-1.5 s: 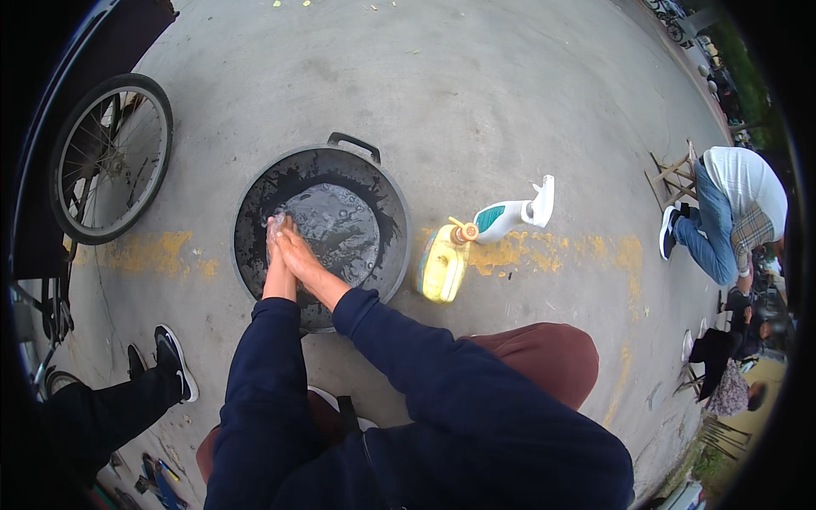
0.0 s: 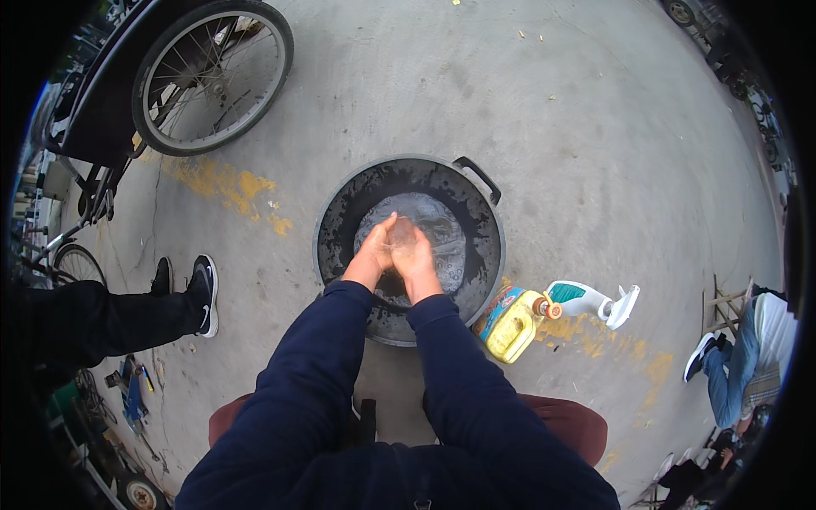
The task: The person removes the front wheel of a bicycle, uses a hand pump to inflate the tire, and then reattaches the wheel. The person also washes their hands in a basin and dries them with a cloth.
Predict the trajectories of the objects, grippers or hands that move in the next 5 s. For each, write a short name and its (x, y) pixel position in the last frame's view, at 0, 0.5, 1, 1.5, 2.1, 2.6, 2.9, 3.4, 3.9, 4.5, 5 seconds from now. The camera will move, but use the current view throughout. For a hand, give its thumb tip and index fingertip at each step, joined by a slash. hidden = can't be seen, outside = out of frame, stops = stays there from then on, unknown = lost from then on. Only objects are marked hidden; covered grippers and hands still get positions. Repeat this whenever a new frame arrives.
left hand: (394, 211)/(410, 220) (389, 210)/(400, 219) (393, 218)/(406, 207) (405, 228)/(396, 202) (223, 449)/(223, 430) unknown
right hand: (415, 226)/(403, 219) (395, 232)/(391, 215) (445, 234)/(440, 213) (455, 224)/(449, 199) (780, 323)/(759, 260) unknown

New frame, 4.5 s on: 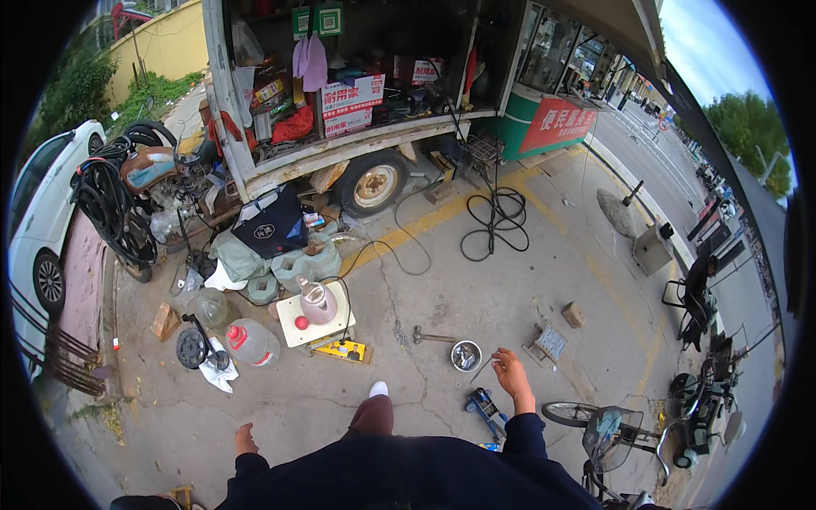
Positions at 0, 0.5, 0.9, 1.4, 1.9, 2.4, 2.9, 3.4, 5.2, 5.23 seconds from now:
left hand: (247, 415)/(251, 416) (268, 384)/(269, 389) (272, 153)/(269, 155) (305, 69)/(298, 70) (310, 63)/(312, 67) (299, 54)/(309, 49) (316, 54)/(314, 55) (307, 65)/(313, 67) (324, 64)/(328, 68) (325, 64)/(328, 68)
right hand: (495, 361)/(493, 354) (486, 214)/(485, 208) (434, 158)/(435, 150) (384, 103)/(381, 102) (316, 61)/(310, 66) (326, 56)/(312, 65) (327, 55)/(318, 63) (318, 61)/(311, 69) (329, 64)/(325, 67) (328, 64)/(324, 68)

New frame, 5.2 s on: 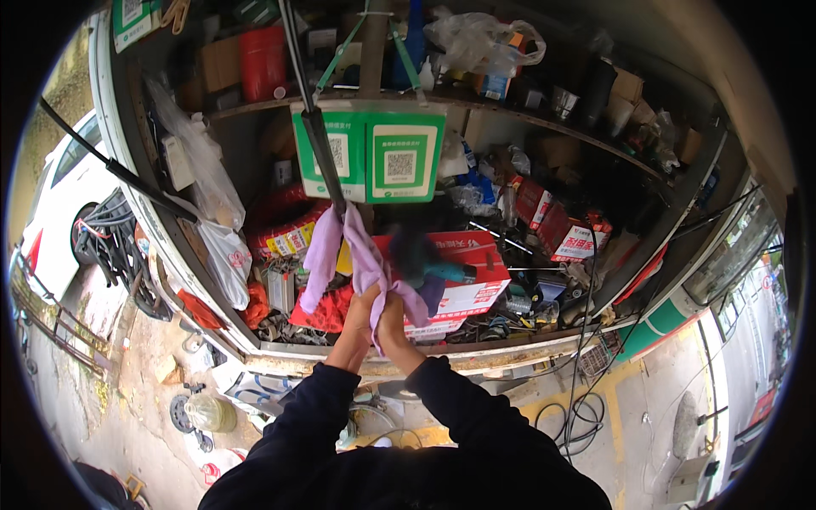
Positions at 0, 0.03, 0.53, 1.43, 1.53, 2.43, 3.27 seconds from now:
light purple cloth: (356, 259) (355, 255) (340, 248) (341, 251) (342, 252) (351, 270) (351, 270)
left hand: (372, 279)/(382, 280) (374, 279)/(382, 283) (363, 284)/(361, 288) (359, 293)/(359, 301) (348, 294)/(343, 287) (317, 346)/(322, 341) (340, 480)/(344, 477)
right hand: (380, 287)/(372, 286) (378, 284)/(371, 286) (359, 280)/(361, 291) (356, 279)/(356, 293) (358, 281)/(362, 290) (461, 229)/(454, 226) (423, 76)/(427, 68)

